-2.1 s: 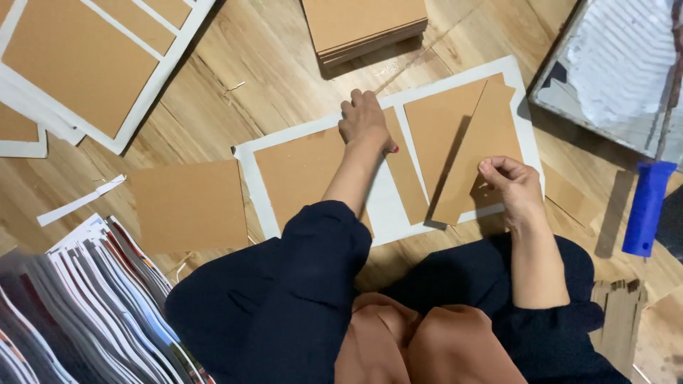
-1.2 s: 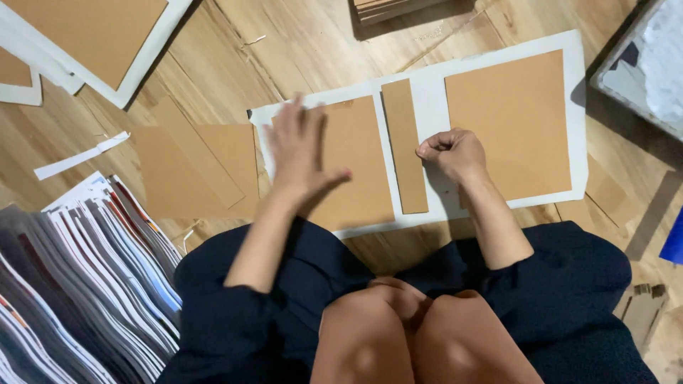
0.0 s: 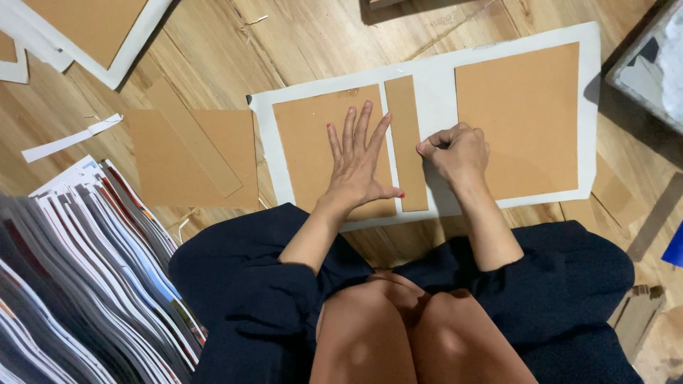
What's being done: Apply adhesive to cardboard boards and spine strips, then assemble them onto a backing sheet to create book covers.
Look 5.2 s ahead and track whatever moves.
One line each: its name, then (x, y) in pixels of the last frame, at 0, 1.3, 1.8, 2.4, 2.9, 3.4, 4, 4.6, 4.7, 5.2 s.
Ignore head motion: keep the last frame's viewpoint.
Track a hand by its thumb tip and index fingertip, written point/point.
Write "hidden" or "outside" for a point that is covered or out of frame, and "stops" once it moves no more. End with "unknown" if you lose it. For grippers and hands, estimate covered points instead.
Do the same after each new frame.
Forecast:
right hand: (424, 148)/(426, 148) (418, 148)/(429, 149) (419, 149)/(428, 150) (418, 149)/(428, 148) (418, 148)/(427, 148) (417, 149)/(428, 149) (418, 149)/(427, 149) (416, 147)/(427, 151) (416, 146)/(428, 150) (417, 148)/(412, 99)

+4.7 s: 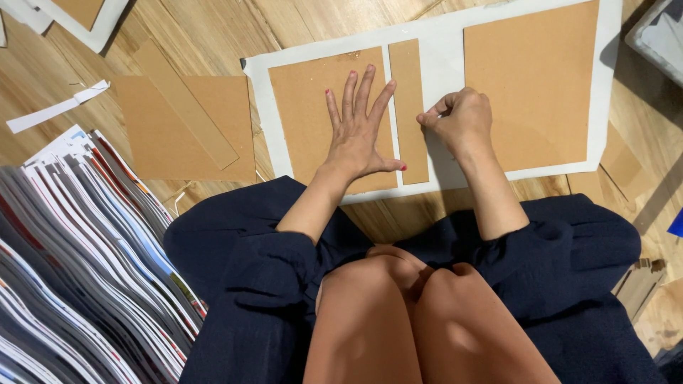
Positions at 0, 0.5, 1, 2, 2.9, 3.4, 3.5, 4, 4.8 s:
narrow cardboard spine strip: (409, 112) (400, 113) (439, 211) stops
narrow cardboard spine strip: (186, 106) (186, 106) (186, 106) (186, 106) (199, 88) (260, 39) outside outside outside
glue roller with blue handle: (678, 226) (678, 226) (678, 226) (678, 226) outside outside outside (655, 233) (544, 127)
left hand: (405, 171)/(392, 82) (403, 169)/(391, 80) (398, 162)/(388, 77) (388, 159)/(396, 73) (214, 89)/(196, 98) (286, 83)/(273, 60) (335, 45)/(320, 22) outside outside
right hand: (418, 117)/(431, 121) (420, 118)/(415, 63) (476, 112)/(487, 54) (472, 142)/(481, 86) (674, 168)/outside outside outside (558, 245)/(588, 205) (497, 182)/(518, 118)

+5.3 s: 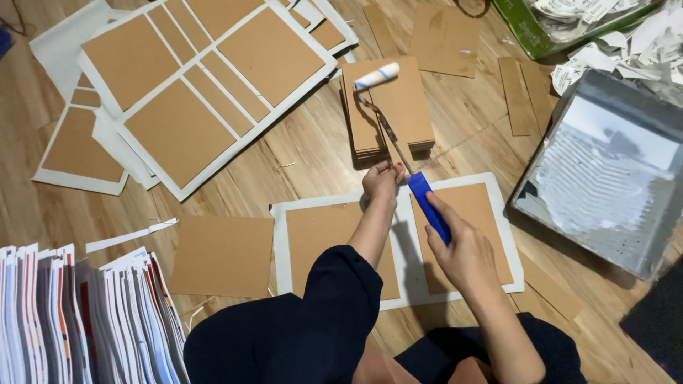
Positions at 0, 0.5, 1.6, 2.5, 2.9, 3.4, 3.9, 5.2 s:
narrow cardboard spine strip: (388, 117) (385, 116) (387, 93) (387, 98) (387, 103) (392, 107) (436, 186) (409, 243)
glue roller with blue handle: (416, 181) (431, 211) (458, 271) (448, 229) (577, 278) (620, 295) (596, 289) (596, 289)
left hand: (398, 168)/(391, 162) (394, 162)/(380, 157) (355, 166)/(348, 157) (382, 158)/(383, 150) (392, 151)/(389, 151) (396, 154)/(392, 155) (397, 225)/(393, 225) (399, 257)/(392, 243)
right hand: (431, 229)/(429, 192) (447, 265)/(447, 224) (468, 329)/(473, 291) (460, 287)/(463, 247) (569, 341)/(606, 315) (601, 336)/(628, 320) (476, 230)/(478, 222) (411, 226)/(417, 224)

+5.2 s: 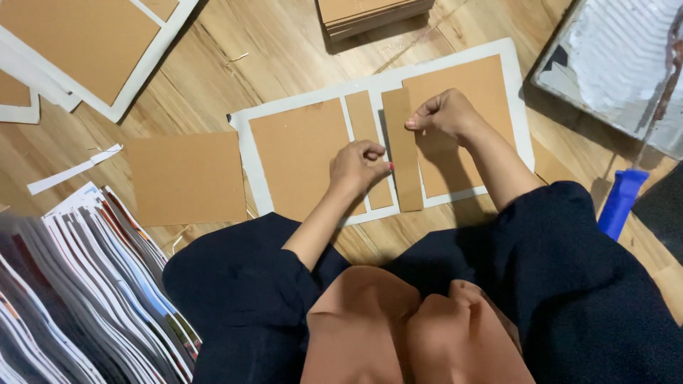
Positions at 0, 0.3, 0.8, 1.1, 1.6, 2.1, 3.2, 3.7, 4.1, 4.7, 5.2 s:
left hand: (392, 167)/(383, 151) (399, 214)/(383, 141) (398, 220)/(382, 147) (399, 218)/(382, 146) (404, 221)/(385, 147) (402, 223)/(383, 146) (400, 211)/(384, 139) (403, 213)/(385, 140) (402, 214)/(384, 141) (358, 230)/(326, 151) (377, 224)/(349, 150)
right hand: (405, 128)/(412, 124) (400, 129)/(406, 126) (401, 134)/(408, 132) (401, 133)/(409, 131) (400, 131)/(409, 131) (392, 133)/(412, 130) (419, 210)/(422, 180) (418, 212)/(418, 176) (417, 213)/(416, 174) stops

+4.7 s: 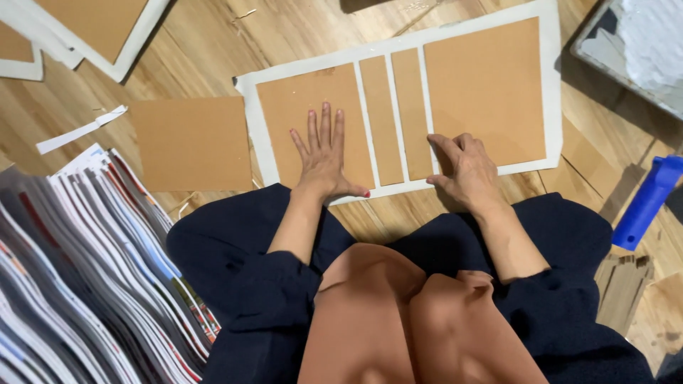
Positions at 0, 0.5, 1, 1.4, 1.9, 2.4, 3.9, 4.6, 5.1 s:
left hand: (369, 197)/(340, 112) (389, 192)/(365, 111) (386, 188)/(369, 110) (380, 182)/(368, 111) (392, 178)/(370, 102) (424, 168)/(416, 102) (423, 149)/(416, 121) stops
right hand: (430, 183)/(433, 138) (430, 181)/(432, 137) (430, 178)/(432, 134) (429, 178)/(431, 134) (430, 177)/(432, 134) (427, 174)/(433, 130) (426, 72)/(459, 43) (427, 73)/(459, 44) (427, 60)/(462, 46)

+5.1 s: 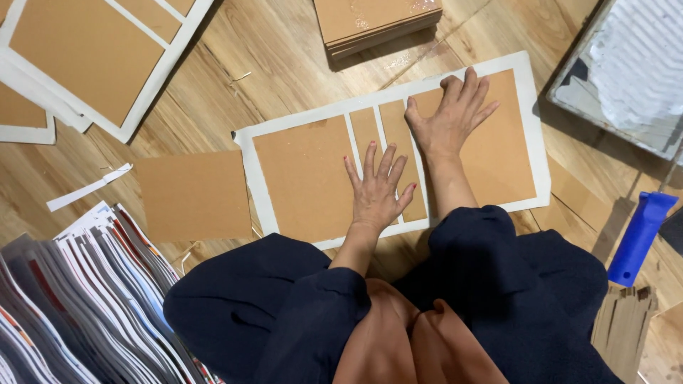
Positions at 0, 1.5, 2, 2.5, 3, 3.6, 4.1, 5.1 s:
left hand: (413, 183)/(403, 157) (416, 174)/(409, 147) (415, 182)/(407, 149) (377, 199)/(359, 160) (376, 184)/(368, 158) (377, 185)/(375, 142) (366, 165)/(374, 121) (300, 171)/(257, 150)
right hand: (411, 102)/(443, 89) (437, 120)/(422, 104) (446, 135)/(441, 92) (439, 200)/(434, 169) (415, 176)/(415, 154) (416, 194)/(407, 133) (409, 149)/(399, 123) (501, 153)/(538, 120)

